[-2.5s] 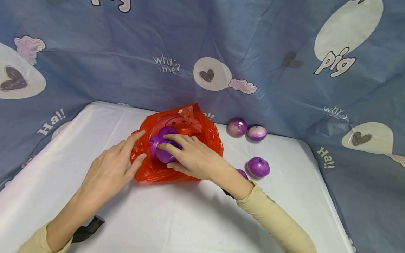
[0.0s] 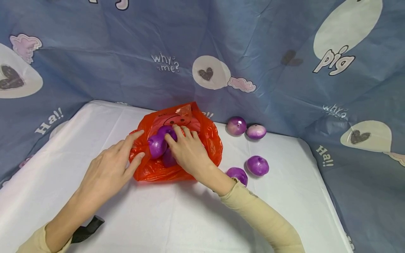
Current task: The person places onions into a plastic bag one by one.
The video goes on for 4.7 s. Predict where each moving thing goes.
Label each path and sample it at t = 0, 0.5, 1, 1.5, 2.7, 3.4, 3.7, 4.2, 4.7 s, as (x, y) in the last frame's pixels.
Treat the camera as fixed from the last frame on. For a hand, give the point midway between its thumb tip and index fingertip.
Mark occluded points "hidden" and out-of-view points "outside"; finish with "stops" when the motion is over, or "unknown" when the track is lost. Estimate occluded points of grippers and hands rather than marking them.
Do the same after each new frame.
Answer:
purple onion: (258, 166) (258, 166) (258, 166) hidden (256, 165) (255, 165) (256, 165) (255, 161) (248, 157)
right hand: (167, 141) (172, 145) (198, 141) (223, 138) (246, 161) (245, 162) (245, 164) (243, 159) (238, 156)

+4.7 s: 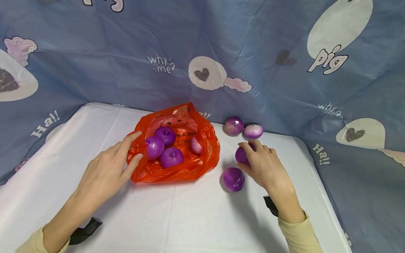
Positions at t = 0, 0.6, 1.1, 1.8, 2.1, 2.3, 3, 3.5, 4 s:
purple onion: (245, 156) (227, 152) (193, 152) (164, 141) (170, 137) (174, 137) (180, 136) (180, 136) (178, 139)
right hand: (235, 155) (213, 153) (180, 156) (154, 147) (159, 140) (162, 140) (166, 139) (167, 137) (165, 140)

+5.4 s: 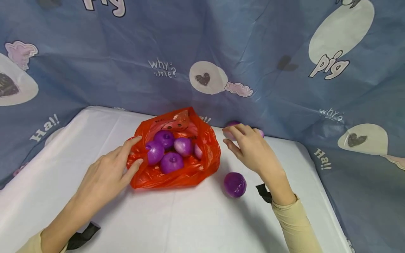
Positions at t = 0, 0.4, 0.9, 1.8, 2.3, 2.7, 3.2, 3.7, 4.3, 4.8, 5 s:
purple onion with pinkish patch: (232, 129) (232, 129) (233, 131) (234, 131) (233, 131) (232, 130) (230, 128) (213, 126) (173, 143) (167, 144) (168, 143)
right hand: (220, 138) (225, 131) (223, 132) (225, 132) (224, 133) (221, 129) (218, 124) (203, 125) (162, 145) (158, 149) (158, 147)

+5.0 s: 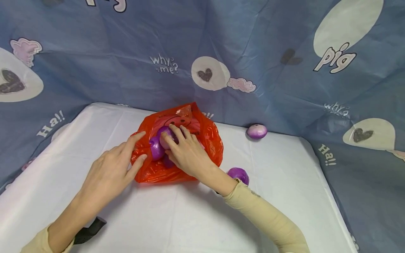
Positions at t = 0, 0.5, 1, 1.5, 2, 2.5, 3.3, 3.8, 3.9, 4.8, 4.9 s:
purple and white onion: (256, 131) (256, 131) (256, 131) (256, 131) (256, 131) (255, 131) (256, 135) (258, 136) (258, 135) (195, 130) (182, 138)
right hand: (161, 143) (162, 145) (167, 147) (198, 136) (237, 128) (247, 132) (249, 135) (250, 136) (250, 135) (188, 136) (177, 143)

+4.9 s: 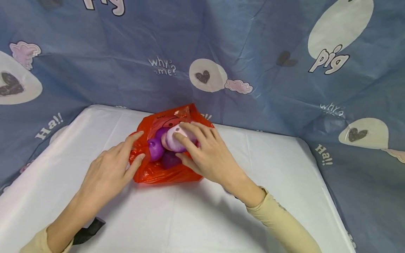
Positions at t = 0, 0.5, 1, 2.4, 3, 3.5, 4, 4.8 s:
purple and white onion: (180, 138) (184, 142) (191, 143) (193, 154) stops
purple onion: (237, 178) (237, 178) (237, 178) (237, 178) (234, 177) (234, 176) (232, 174) (195, 181)
right hand: (175, 143) (177, 146) (185, 147) (215, 152) (220, 175) (221, 178) (219, 177) (180, 187)

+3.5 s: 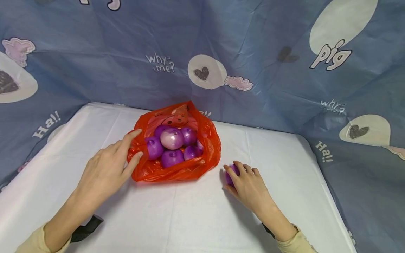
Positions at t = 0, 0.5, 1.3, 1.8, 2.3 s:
purple onion: (234, 176) (231, 174) (193, 183) (174, 149) (179, 139)
right hand: (221, 177) (218, 176) (179, 186) (166, 154) (171, 143)

